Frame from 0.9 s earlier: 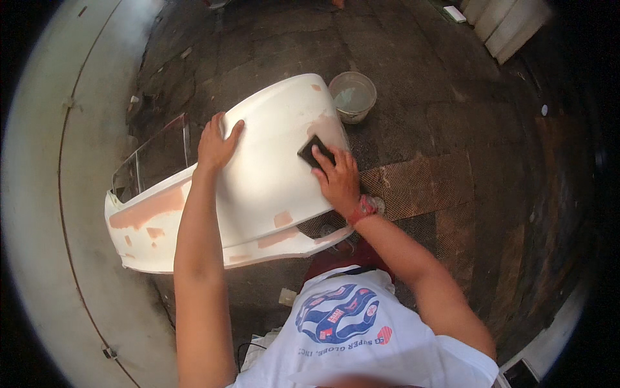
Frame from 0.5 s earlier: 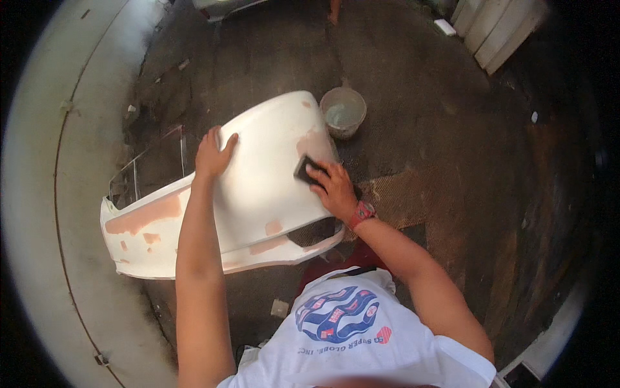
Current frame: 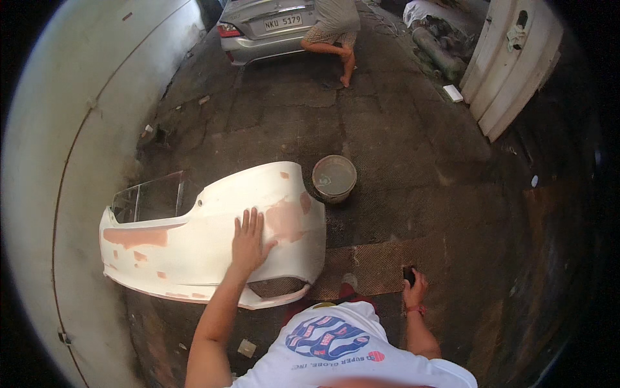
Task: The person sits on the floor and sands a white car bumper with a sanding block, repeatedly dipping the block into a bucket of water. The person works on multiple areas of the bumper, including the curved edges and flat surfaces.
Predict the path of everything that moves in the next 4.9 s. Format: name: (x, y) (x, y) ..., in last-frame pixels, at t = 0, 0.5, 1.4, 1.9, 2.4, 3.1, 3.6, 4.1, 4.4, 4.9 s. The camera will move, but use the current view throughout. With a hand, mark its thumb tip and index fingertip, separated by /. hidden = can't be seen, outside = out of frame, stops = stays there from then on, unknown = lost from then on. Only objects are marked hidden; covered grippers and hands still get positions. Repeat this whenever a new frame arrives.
long black sanding block: (409, 276) (378, 223) (333, 221) (291, 232) (280, 234) (274, 241) (286, 215) (280, 234) (288, 217) (236, 229)
left hand: (273, 239)/(257, 212) (343, 253)/(330, 217) (274, 226)/(273, 221) (214, 192)/(201, 186) (218, 193)/(204, 183) (220, 196)/(207, 185) (219, 196)/(206, 184) (220, 198)/(207, 185) (220, 196)/(207, 183) (216, 189)/(210, 183)
right hand: (404, 281)/(413, 268) (394, 206)/(402, 205) (328, 227)/(338, 215) (281, 222)/(291, 203) (271, 225)/(279, 208) (269, 230)/(277, 211) (276, 206)/(288, 192) (272, 221)/(281, 204) (276, 207)/(283, 188) (228, 247)/(212, 233)

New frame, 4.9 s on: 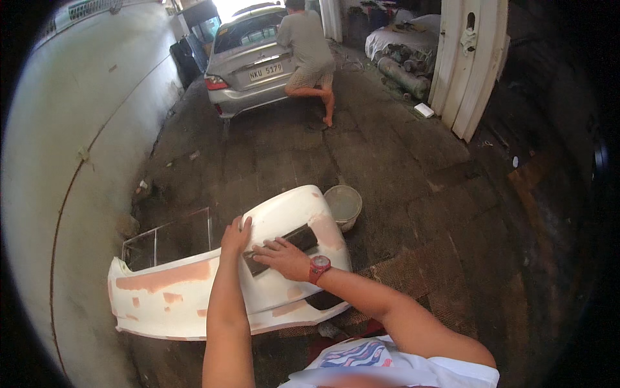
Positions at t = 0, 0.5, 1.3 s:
left hand: (249, 219)/(237, 218) (236, 217)/(213, 200) (384, 246)/(377, 246)
right hand: (274, 270)/(256, 258) (441, 286)/(445, 272) (448, 186)/(446, 178)

